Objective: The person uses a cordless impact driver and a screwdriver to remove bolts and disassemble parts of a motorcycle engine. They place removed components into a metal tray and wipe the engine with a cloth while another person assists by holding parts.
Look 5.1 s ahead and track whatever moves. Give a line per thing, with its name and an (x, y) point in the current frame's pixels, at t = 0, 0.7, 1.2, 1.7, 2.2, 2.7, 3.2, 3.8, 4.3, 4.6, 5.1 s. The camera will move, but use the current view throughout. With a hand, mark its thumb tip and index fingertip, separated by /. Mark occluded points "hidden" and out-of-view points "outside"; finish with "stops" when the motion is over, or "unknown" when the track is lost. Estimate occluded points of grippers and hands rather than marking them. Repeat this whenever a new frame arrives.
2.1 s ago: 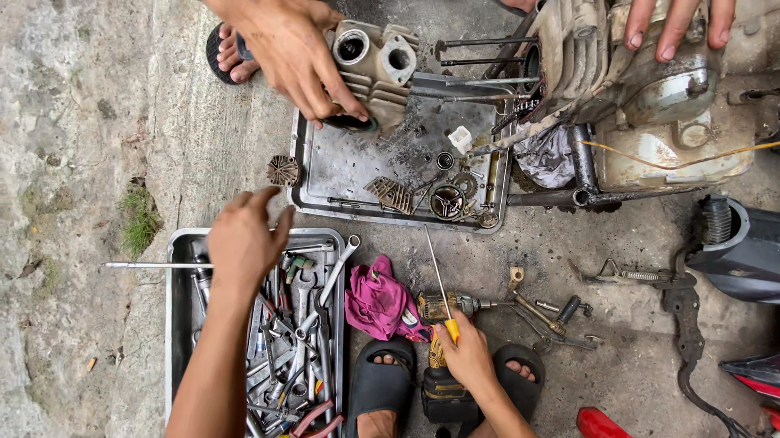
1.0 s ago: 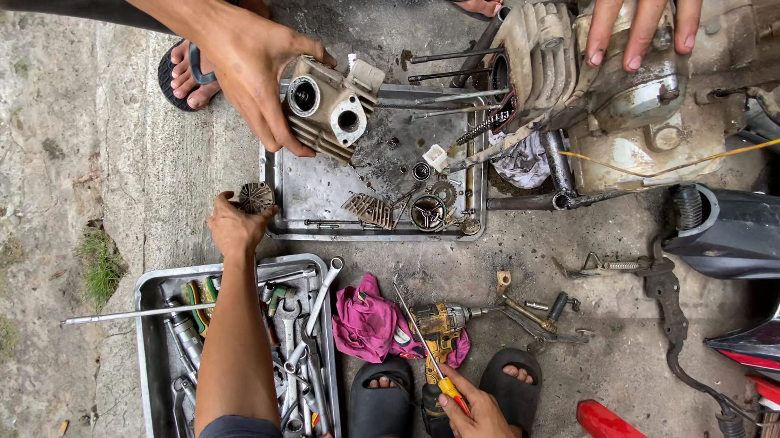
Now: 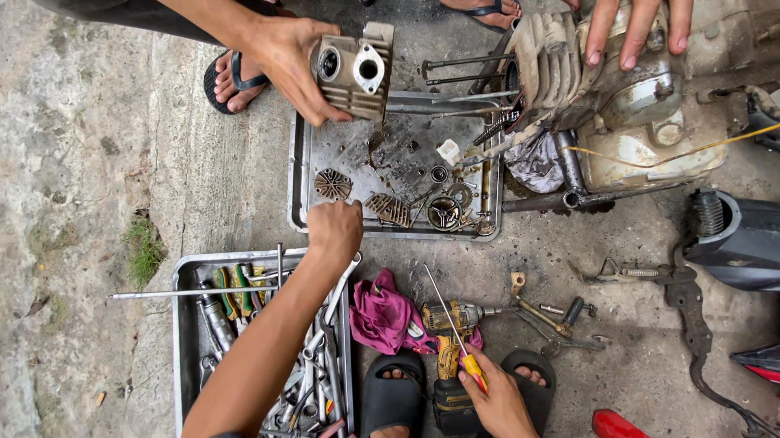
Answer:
yellow-handled screwdriver: (459, 341) (460, 336) (461, 327) (487, 320) (502, 315) (642, 418) (657, 395) (633, 362) stops
pink cloth: (385, 315) (406, 339) (402, 334) (413, 381) outside outside (385, 368) (390, 345) (399, 345) (370, 337) (348, 311)
left hand: (342, 209)/(345, 211) (378, 332)/(381, 336) (375, 332)/(394, 325) (405, 348)/(406, 343) (378, 365)/(353, 308) (189, 306)/(171, 276) (384, 344)/(372, 328) (398, 309)/(403, 267) (363, 374)/(357, 355) (358, 340)/(360, 325) (459, 338)/(457, 303)
right hand: (463, 371)/(466, 342) (461, 365)/(467, 337) (463, 363)/(469, 337) (503, 355)/(503, 327) (522, 368)/(519, 330) outside outside/(704, 403) (561, 356)/(549, 352) (522, 334)/(512, 326) (572, 324)/(562, 309) (545, 317)/(540, 310)

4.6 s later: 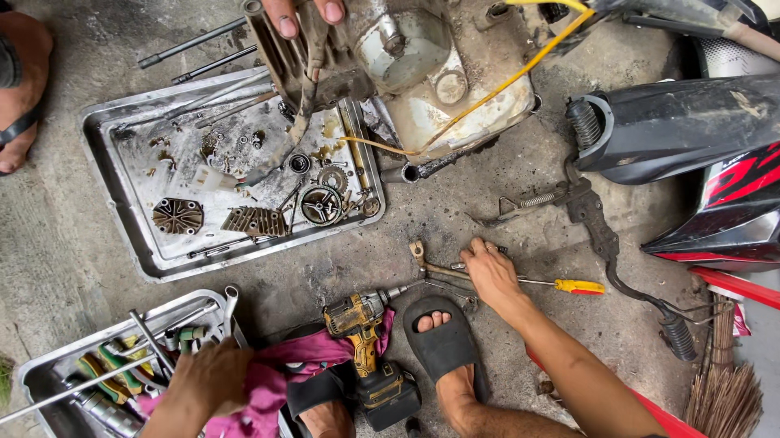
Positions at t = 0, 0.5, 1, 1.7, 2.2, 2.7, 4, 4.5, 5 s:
pink cloth: (262, 383) (272, 356) stops
yellow and black cordless impact driver: (363, 344) (366, 343) (367, 343) (338, 375) (365, 352) (418, 312) (234, 262) (228, 228) (234, 236)
steel socket bit: (459, 265) (446, 274) (439, 277) (394, 277) (275, 297) (360, 168) (317, 152) (342, 109) (346, 108)
left hand: (251, 390)/(252, 369) (372, 332)/(364, 294) (374, 335)/(367, 298) (346, 394)/(328, 340) (160, 283)/(138, 286) (371, 188)/(386, 203) (238, 270)/(278, 236) (218, 224)/(287, 213) (287, 240)/(296, 226)
right hand: (483, 272)/(470, 260) (452, 278)/(447, 271) (447, 283)/(439, 275) (394, 359)/(374, 303) (363, 352)/(341, 325) (419, 284)/(407, 284) (297, 182)/(303, 174) (311, 139)/(296, 139) (312, 141)/(299, 143)

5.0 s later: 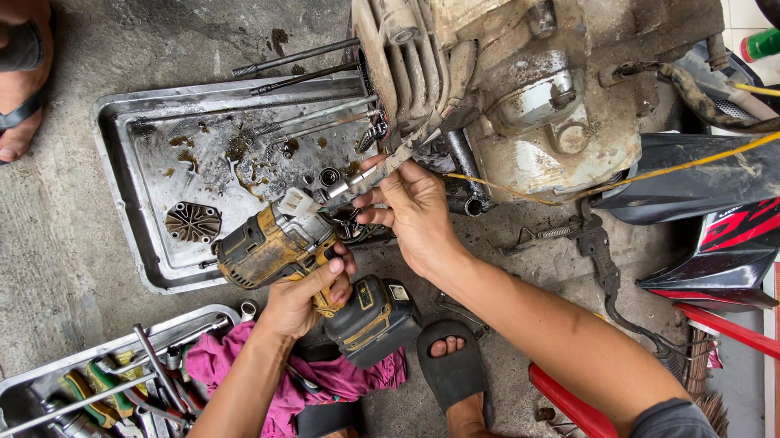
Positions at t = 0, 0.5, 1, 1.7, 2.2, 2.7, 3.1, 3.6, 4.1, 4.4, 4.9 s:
yellow-handled screwdriver: (562, 316) (562, 316) (562, 316) (562, 316) (562, 316) (562, 316) (562, 316) (562, 316) (562, 316) (562, 316) (582, 312)
pink cloth: (292, 380) (292, 380) (292, 380) (292, 380) (260, 388) (345, 389) (331, 404) (329, 338) (349, 344) (388, 391) (323, 309)
yellow and black cordless impact driver: (299, 259) (287, 247) (337, 331) (435, 349) (441, 342) (443, 322) stops
steel socket bit: (428, 137) (429, 135) (406, 204) (418, 228) (465, 220) stops
left hand: (337, 263)/(346, 249) (325, 256)/(332, 246) (381, 330)/(379, 318) (436, 357)/(423, 307) (353, 379)/(356, 362) (348, 418)/(352, 401) outside/(362, 431) (355, 377)/(338, 363) (403, 355)/(414, 331) (417, 405)/(407, 383) (338, 371)/(319, 341)
right hand: (383, 166)/(364, 165) (384, 159)/(363, 162) (383, 250)/(370, 253) (425, 277)/(405, 274) (455, 268)/(442, 252) (412, 373)/(369, 379) outside/(383, 427) (371, 403)/(368, 394) (451, 420)/(381, 355) (514, 332)/(417, 319) (581, 318)/(568, 311)

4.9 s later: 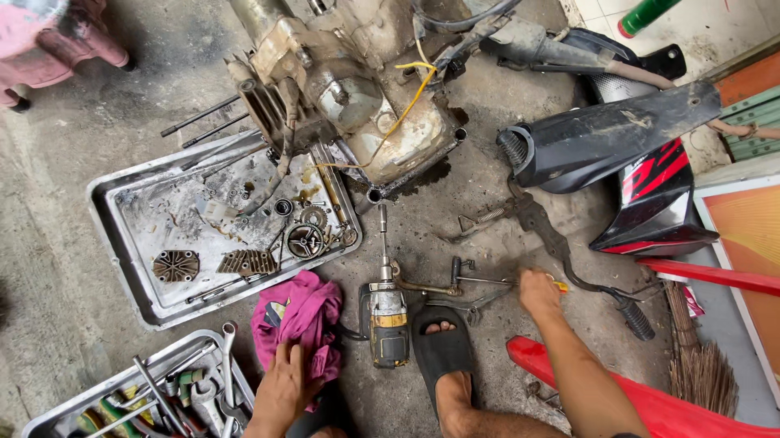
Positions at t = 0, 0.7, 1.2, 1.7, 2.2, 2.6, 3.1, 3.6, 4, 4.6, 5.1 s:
yellow-handled screwdriver: (531, 282) (490, 275) (491, 249) (488, 269) (416, 251) (357, 293) (295, 433) (324, 323) (356, 282) (170, 89) (229, 64)
pink cloth: (299, 324) (343, 365) stops
small combination wrench: hidden hidden hidden hidden hidden hidden outside outside (355, 299) (342, 188) (333, 170)
left hand: (322, 379)/(301, 354) outside outside (192, 399)/(187, 382) outside outside outside (263, 372)/(261, 359) (360, 260)/(357, 260) (245, 136)/(213, 137) (269, 81)/(265, 69)
right hand: (534, 288)/(523, 285) (490, 287)/(490, 278) (446, 320)/(456, 304) (491, 296)/(490, 283) (416, 285)/(425, 251) (377, 324)/(364, 293) outside/(315, 409) (342, 357)/(323, 316) (357, 299)/(351, 290) (367, 190)/(358, 219) (358, 175)/(350, 205)

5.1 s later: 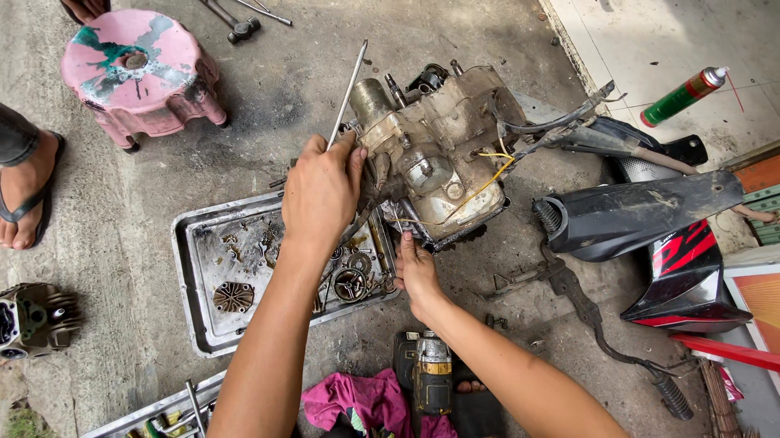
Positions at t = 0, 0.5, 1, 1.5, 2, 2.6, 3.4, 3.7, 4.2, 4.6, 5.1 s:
yellow-handled screwdriver: (333, 140) (334, 149) (329, 147) (329, 143) (329, 141) (342, 170) (362, 216) (369, 284) (315, 271) (307, 256) (294, 250)
small combination wrench: (401, 227) (405, 227) (406, 228) (410, 248) (400, 241) (394, 234) (509, 330) (529, 341) stops
left hand: (361, 154)/(355, 144) (380, 169)/(351, 144) (353, 162)/(356, 147) (351, 162)/(353, 147) (353, 163)/(354, 145) (352, 161)/(354, 146) (383, 256)/(374, 244) (376, 335)/(370, 332) (294, 326)/(288, 286) (283, 299)/(270, 278) (253, 285)/(246, 266)
right hand: (411, 231)/(401, 257) (414, 231)/(406, 253) (415, 230)/(408, 247) (417, 250)/(408, 259) (416, 250)/(407, 276) (407, 237)/(392, 251) (515, 338)/(518, 325) (392, 285)/(379, 274) (357, 237)/(347, 237) (364, 222)/(355, 222) (319, 255)/(315, 247)

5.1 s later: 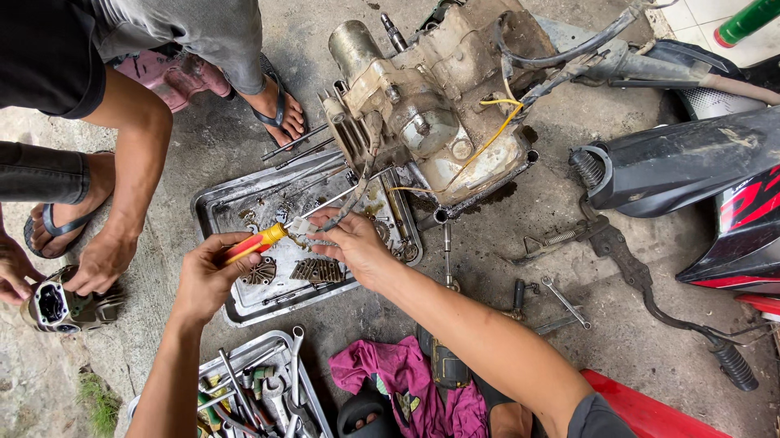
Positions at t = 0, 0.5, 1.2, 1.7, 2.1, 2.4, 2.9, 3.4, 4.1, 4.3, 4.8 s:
yellow-handled screwdriver: (296, 220) (282, 231) (311, 247) (371, 349) hidden hidden hidden (391, 402) (410, 389) stops
pink cloth: (396, 380) (396, 380) (396, 380) (396, 380) (396, 380) (396, 380) (396, 380) (378, 374) (370, 412) (377, 410) outside
left hand: (258, 258)/(250, 238) (241, 265)/(229, 242) (281, 291)/(287, 270) (271, 383)/(261, 361) outside outside outside (386, 383)/(387, 367) (353, 415)/(354, 402) (364, 412)/(360, 404) (433, 408)/(415, 349)
right hand: (321, 223)/(317, 215) (310, 223)/(313, 205) (319, 262)/(318, 244) (361, 355)/(372, 361) (371, 428)/(381, 412) (420, 423)/(424, 430) outside (350, 340)/(368, 360) (327, 417)/(328, 399) (336, 407)/(332, 397) (534, 334)/(545, 319)

